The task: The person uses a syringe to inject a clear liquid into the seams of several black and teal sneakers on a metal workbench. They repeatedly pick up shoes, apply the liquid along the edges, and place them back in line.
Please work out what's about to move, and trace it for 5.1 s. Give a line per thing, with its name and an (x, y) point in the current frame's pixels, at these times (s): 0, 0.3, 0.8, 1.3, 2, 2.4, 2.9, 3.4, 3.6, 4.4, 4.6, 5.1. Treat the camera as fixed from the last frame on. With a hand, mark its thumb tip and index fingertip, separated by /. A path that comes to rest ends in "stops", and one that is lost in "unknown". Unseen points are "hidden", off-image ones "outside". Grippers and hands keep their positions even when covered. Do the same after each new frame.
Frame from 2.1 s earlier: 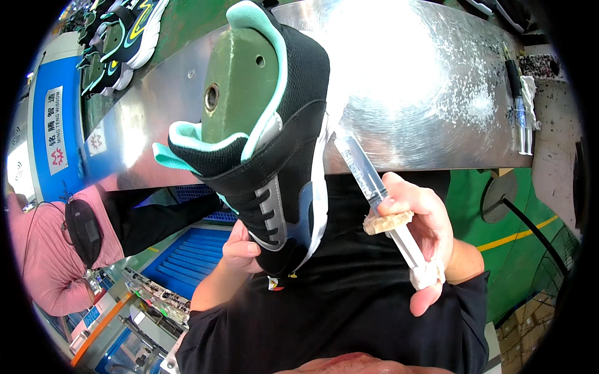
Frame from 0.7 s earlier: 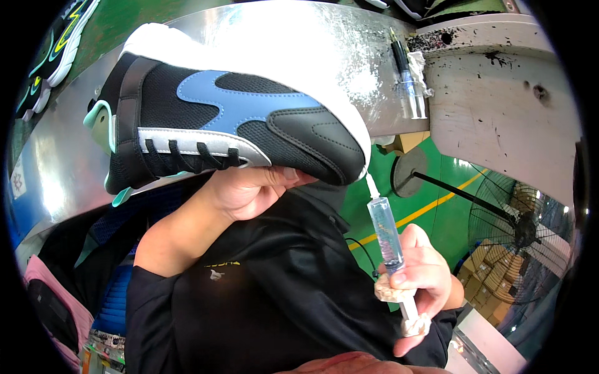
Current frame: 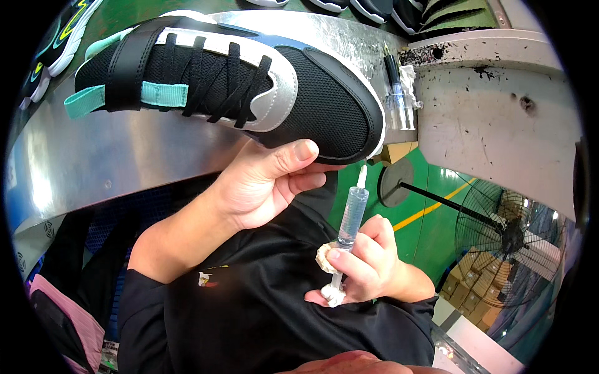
clear syringe with padded plunger: (348, 234) (344, 232) (345, 129) (329, 97) (319, 108) (323, 100) (345, 132) (368, 158) (374, 146) hidden hidden hidden
black and teal sneaker: (234, 86) (235, 81) (147, 130) outside outside stops
black and teal sneaker: (67, 36) (67, 36) (67, 36) (67, 36) (81, 14) (100, 17) (134, 75) (162, 63) (163, 40) (70, 102) (68, 110) (75, 96)
left hand: (299, 139)/(326, 130) (301, 136)/(329, 126) (147, 236)/(159, 183) outside (69, 45)/(69, 49) (72, 46)/(76, 44) (72, 98)/(77, 69) outside outside (47, 127)/(99, 5) (49, 140)/(96, 8) (66, 109)/(87, 4)
right hand: (315, 288)/(331, 250) (314, 284)/(329, 246) (304, 181)/(345, 125) (294, 142)/(329, 89) (290, 146)/(321, 93) (288, 150)/(326, 96) (312, 180)/(346, 119) (352, 209)/(368, 141) (392, 224)/(375, 131) unknown

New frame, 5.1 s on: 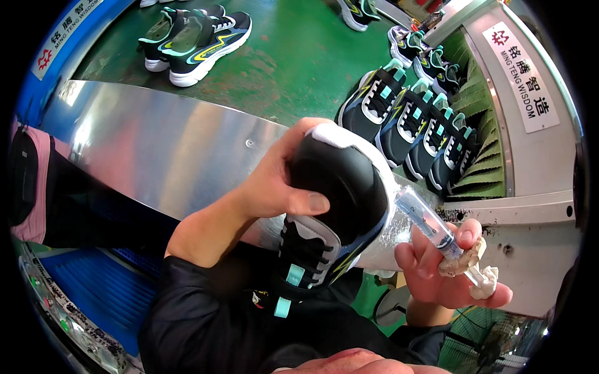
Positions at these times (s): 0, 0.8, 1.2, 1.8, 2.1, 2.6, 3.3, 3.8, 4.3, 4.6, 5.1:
clear syringe with padded plunger: (444, 241) (403, 247) (389, 253) (373, 284) (367, 287) (362, 282) (341, 272) (347, 276) (360, 307) (383, 328) (395, 336)
black and teal sneaker: (332, 206) (348, 189) (336, 190) (300, 200) (291, 198) (260, 200) (255, 218) (286, 231) (291, 235) (320, 248) (368, 251)
left hand: (325, 208)/(337, 128) (284, 138)/(310, 118) (276, 120)/(303, 116) (269, 91)/(289, 94) (265, 92)/(282, 98) (210, 105)/(226, 110) (182, 251)/(191, 223) (252, 303)/(264, 269) (259, 301)/(285, 290) (304, 304)/(324, 284) (352, 280)/(368, 269)
right hand: (511, 300)/(469, 232) (459, 296)/(416, 241) (442, 302)/(401, 250) (415, 322)/(383, 284) (408, 325)/(378, 287) (395, 333)/(369, 284) (351, 333)/(343, 275) (358, 338)/(349, 278) (393, 360)/(363, 309) (412, 369)/(386, 335) outside/(396, 345)

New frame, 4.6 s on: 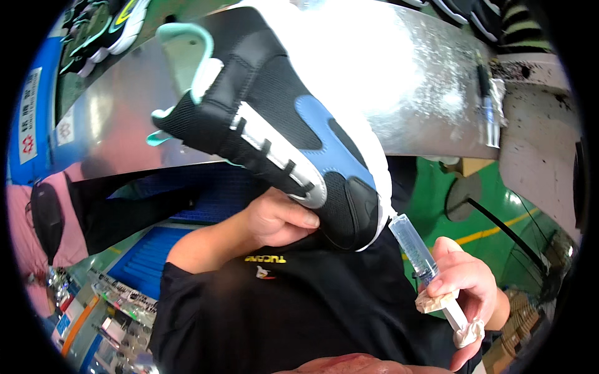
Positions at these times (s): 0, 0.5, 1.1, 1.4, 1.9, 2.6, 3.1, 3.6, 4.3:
clear syringe with padded plunger: (429, 273) (451, 283) (425, 253) (422, 247) (440, 175) (449, 177) (398, 143) (386, 140) (402, 167)
black and teal sneaker: (281, 131) (330, 106) (341, 77) (342, 72) (230, 104) hidden hidden (240, 99) (241, 96)
left hand: (308, 225)/(336, 189) (374, 178)/(400, 155) (397, 149)/(418, 131) (406, 145)/(428, 131) (161, 196)/(171, 153) unknown
right hand: (455, 363)/(429, 290) outside/(446, 305) (381, 296)/(405, 263) (377, 292)/(404, 260) (395, 238)/(440, 173) (471, 266)/(456, 170) (516, 222)/(419, 132) (489, 225)/(410, 130) (495, 249)/(418, 165)

